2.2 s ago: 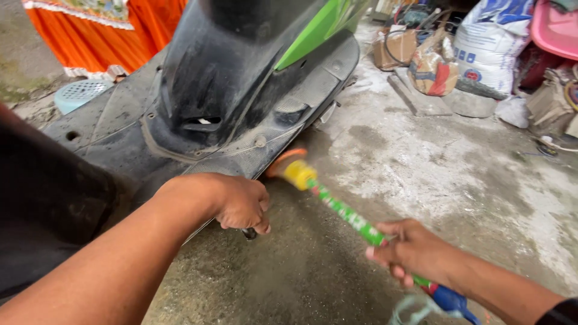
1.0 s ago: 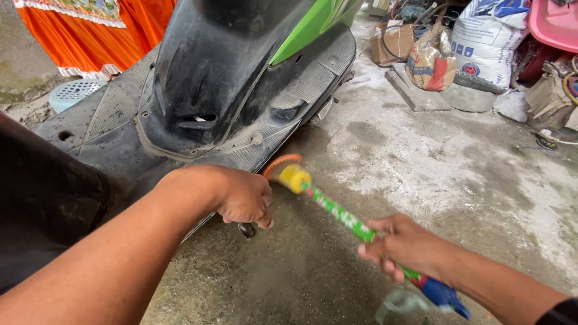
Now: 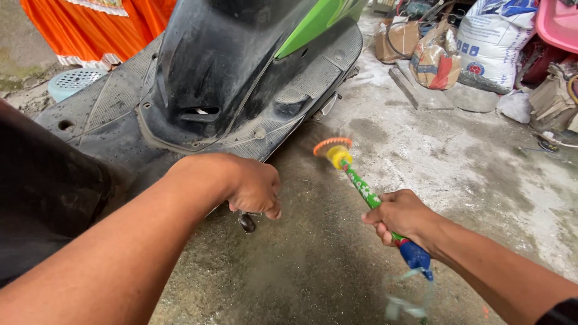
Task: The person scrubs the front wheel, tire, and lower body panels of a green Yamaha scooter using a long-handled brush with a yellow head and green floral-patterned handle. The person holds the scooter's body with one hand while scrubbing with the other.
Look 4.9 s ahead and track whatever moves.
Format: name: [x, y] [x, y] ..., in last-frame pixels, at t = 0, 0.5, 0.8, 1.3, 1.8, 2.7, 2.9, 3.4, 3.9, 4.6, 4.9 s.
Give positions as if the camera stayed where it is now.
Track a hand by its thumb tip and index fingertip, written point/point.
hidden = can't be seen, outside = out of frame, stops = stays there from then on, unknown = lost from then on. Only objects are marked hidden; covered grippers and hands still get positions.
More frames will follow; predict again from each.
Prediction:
stiff broom with yellow head and green floral handle: [364, 189] [360, 204] [353, 203] [368, 181] [376, 191] [352, 207] [368, 214] [347, 222] [351, 203] [344, 233] [365, 204]
left hand: [273, 214]/[273, 205] [274, 214]/[270, 204] [270, 222]/[262, 210] [271, 224]/[252, 218] [291, 216]/[285, 204] [283, 218]/[273, 208] [295, 217]/[280, 206] [293, 217]/[281, 204] [273, 233]/[265, 228] [288, 227]/[281, 210] [288, 229]/[278, 221]
right hand: [370, 223]/[376, 207] [376, 238]/[384, 219] [370, 243]/[375, 219] [380, 219]/[387, 199] [388, 228]/[391, 209] [374, 246]/[373, 220] [389, 248]/[381, 230] [372, 259]/[361, 232] [368, 241]/[361, 226] [366, 277]/[363, 243] [377, 241]/[371, 229]

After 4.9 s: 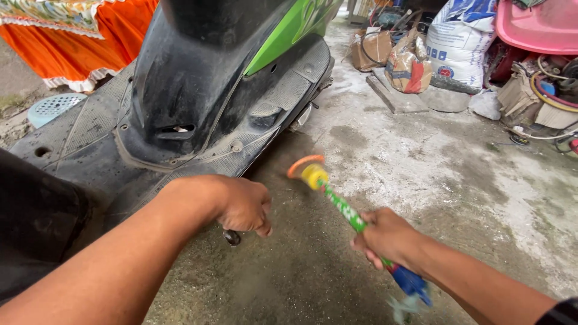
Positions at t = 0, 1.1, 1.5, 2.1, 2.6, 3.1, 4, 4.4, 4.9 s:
stiff broom with yellow head and green floral handle: [343, 208] [338, 228] [327, 224] [326, 208] [348, 190] [337, 198] [322, 212] [335, 196] [338, 211]
left hand: [266, 237]/[257, 230] [257, 237]/[249, 225] [265, 236]/[260, 214] [265, 237]/[254, 223] [287, 223]/[270, 214] [263, 219]/[258, 214] [260, 229]/[245, 220] [268, 221]/[265, 213] [266, 223]/[268, 214]
right hand: [356, 243]/[351, 231] [356, 262]/[352, 239] [346, 264]/[345, 239] [339, 246]/[337, 222] [353, 228]/[365, 205] [347, 228]/[353, 209] [335, 247]/[336, 225] [343, 227]/[350, 208] [356, 245]/[360, 221]

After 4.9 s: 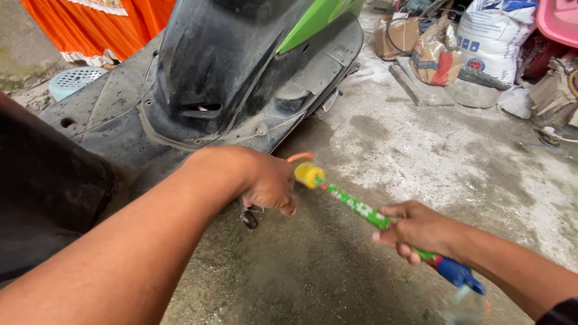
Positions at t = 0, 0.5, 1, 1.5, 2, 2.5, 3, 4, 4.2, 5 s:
stiff broom with yellow head and green floral handle: [358, 207] [340, 230] [341, 216] [349, 189] [358, 191] [357, 206] [351, 232] [380, 198] [358, 218] [371, 232]
left hand: [288, 214]/[289, 206] [300, 220]/[278, 209] [289, 221]/[283, 206] [273, 221]/[268, 209] [283, 218]/[278, 209] [272, 227]/[254, 221] [282, 229]/[269, 218] [288, 228]/[277, 214] [284, 226]/[271, 215] [284, 227]/[267, 216]
right hand: [377, 243]/[380, 218] [363, 267]/[355, 235] [367, 257]/[365, 227] [361, 226]/[369, 202] [366, 221]/[373, 204] [372, 239]/[371, 225] [380, 274]/[372, 246] [385, 237]/[396, 214] [383, 266]/[379, 231] [398, 274]/[393, 244]

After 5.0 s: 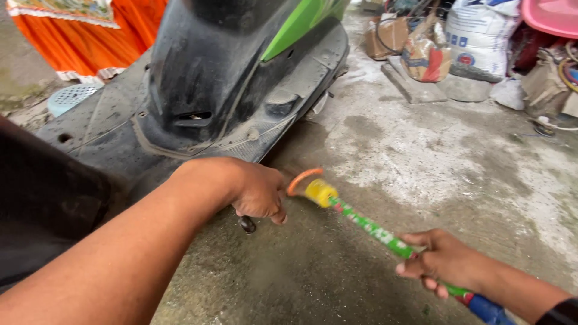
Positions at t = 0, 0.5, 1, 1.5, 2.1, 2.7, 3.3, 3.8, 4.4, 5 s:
stiff broom with yellow head and green floral handle: [372, 229] [354, 239] [361, 209] [389, 191] [378, 199] [357, 211] [410, 237] [373, 232] [487, 208] [452, 211]
left hand: [284, 224]/[268, 214] [283, 228]/[276, 215] [284, 226]/[269, 218] [287, 221]/[281, 213] [283, 224]/[264, 217] [280, 221]/[268, 212] [310, 228]/[296, 215] [323, 223]/[316, 194] [312, 235]/[301, 213] [315, 238]/[302, 217]
right hand: [399, 269]/[395, 241] [394, 290]/[383, 253] [382, 254]/[382, 231] [397, 228]/[405, 212] [381, 230]/[385, 223] [376, 244]/[374, 232] [435, 280]/[433, 263] [396, 278]/[396, 257] [485, 245]/[486, 240] [454, 236]/[450, 238]

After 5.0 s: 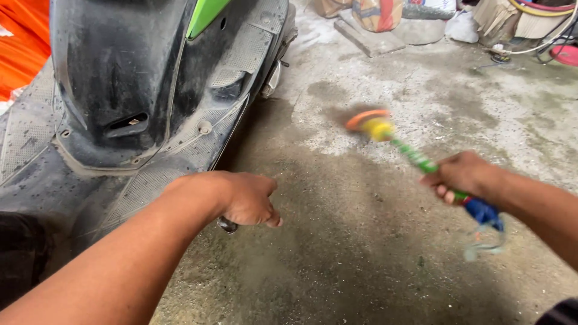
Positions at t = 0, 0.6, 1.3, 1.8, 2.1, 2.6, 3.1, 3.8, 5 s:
stiff broom with yellow head and green floral handle: [415, 157] [337, 205] [362, 177] [416, 142] [326, 168] [363, 133] [322, 191] [385, 180] [426, 189]
left hand: [282, 225]/[266, 206] [297, 220]/[286, 194] [311, 231]/[298, 199] [278, 242]/[268, 211] [255, 251]/[244, 238] [228, 274]/[220, 236] [275, 245]/[263, 222] [322, 240]/[302, 226] [429, 213]/[427, 229]
right hand: [423, 181]/[419, 184] [364, 246]/[355, 230] [383, 214]/[384, 203] [417, 165]/[424, 169] [349, 203]/[354, 182] [374, 151]/[376, 154] [353, 225]/[349, 198] [417, 224]/[410, 204] [447, 224]/[437, 215]

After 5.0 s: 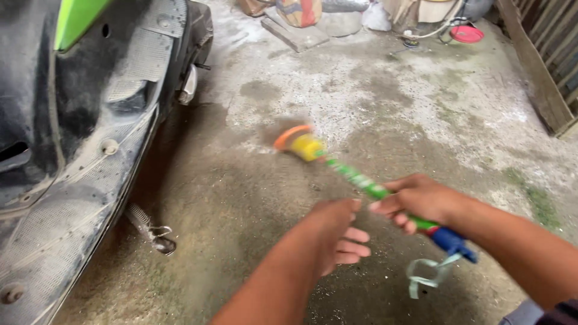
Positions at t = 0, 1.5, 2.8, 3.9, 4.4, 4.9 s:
stiff broom with yellow head and green floral handle: [354, 177] [261, 199] [264, 188] [287, 166] [238, 201] [350, 130]
left hand: [353, 202]/[357, 217] [326, 243]/[341, 258] [240, 183]/[252, 191] [217, 197]/[224, 202] [239, 187]/[246, 192] [222, 189]/[230, 193]
right hand: [374, 209]/[368, 201] [285, 231]/[282, 220] [283, 225]/[284, 200] [310, 198]/[312, 177] [268, 247]/[270, 219] [345, 157]/[347, 163]

